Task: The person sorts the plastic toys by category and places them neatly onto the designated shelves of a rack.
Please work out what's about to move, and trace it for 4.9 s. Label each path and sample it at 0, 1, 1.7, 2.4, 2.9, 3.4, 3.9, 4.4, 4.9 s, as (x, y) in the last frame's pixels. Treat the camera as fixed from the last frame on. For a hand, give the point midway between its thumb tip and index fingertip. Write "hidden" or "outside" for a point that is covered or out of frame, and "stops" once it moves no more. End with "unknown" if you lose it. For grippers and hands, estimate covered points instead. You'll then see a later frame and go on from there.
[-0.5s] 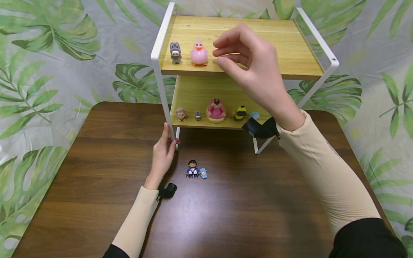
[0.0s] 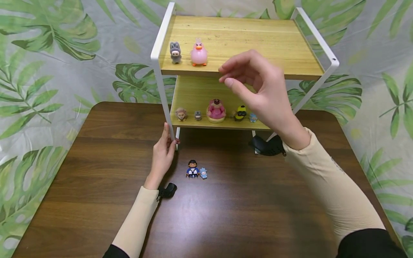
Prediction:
figurine with light blue hat: (203, 173) (203, 173) (203, 173) (203, 173) (203, 173) (203, 173) (204, 172) (209, 169) (215, 161)
right hand: (228, 77) (215, 136) (211, 158) (209, 168) (206, 171) (204, 172) (206, 173) (210, 168) (215, 159)

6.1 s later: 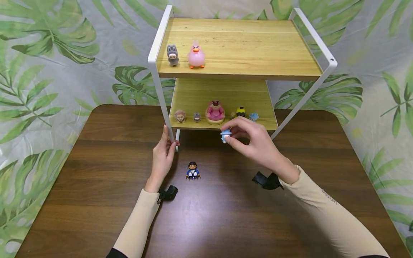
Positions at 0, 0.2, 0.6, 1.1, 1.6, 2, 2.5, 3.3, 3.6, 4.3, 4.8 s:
figurine with light blue hat: (226, 136) (227, 132) (228, 124) (229, 112) (232, 96) (233, 83) (233, 67) (230, 56) stops
right hand: (226, 136) (227, 132) (228, 124) (229, 112) (232, 98) (235, 83) (233, 66) (229, 53) (229, 54) (241, 53) (251, 62)

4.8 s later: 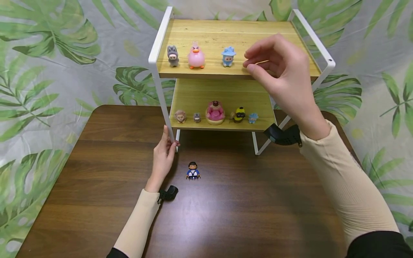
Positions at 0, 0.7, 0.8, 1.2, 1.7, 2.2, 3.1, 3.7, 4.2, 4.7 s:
right hand: (250, 62) (248, 91) (245, 97) (236, 116) (223, 139) (214, 153) (203, 167) (197, 170) stops

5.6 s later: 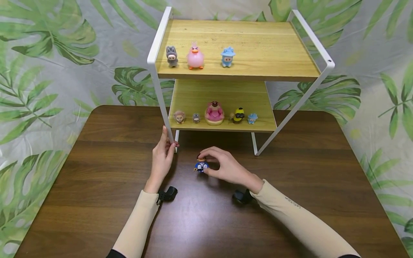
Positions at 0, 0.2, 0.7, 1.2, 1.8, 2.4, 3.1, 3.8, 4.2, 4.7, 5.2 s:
black-haired block figure in blue jacket: (201, 165) (204, 163) (210, 158) (217, 150) (227, 135) (238, 119) (251, 100) (262, 72) (262, 62) (262, 57) (262, 57)
right hand: (204, 164) (206, 162) (212, 157) (219, 150) (230, 136) (243, 121) (256, 101) (269, 70) (267, 59) (266, 49) (267, 49)

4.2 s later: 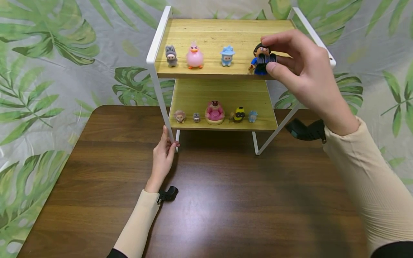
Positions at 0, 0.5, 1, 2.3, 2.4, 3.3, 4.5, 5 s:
right hand: (267, 57) (266, 48) (267, 47) (293, 80) (290, 85) (261, 105) (253, 110) (253, 114)

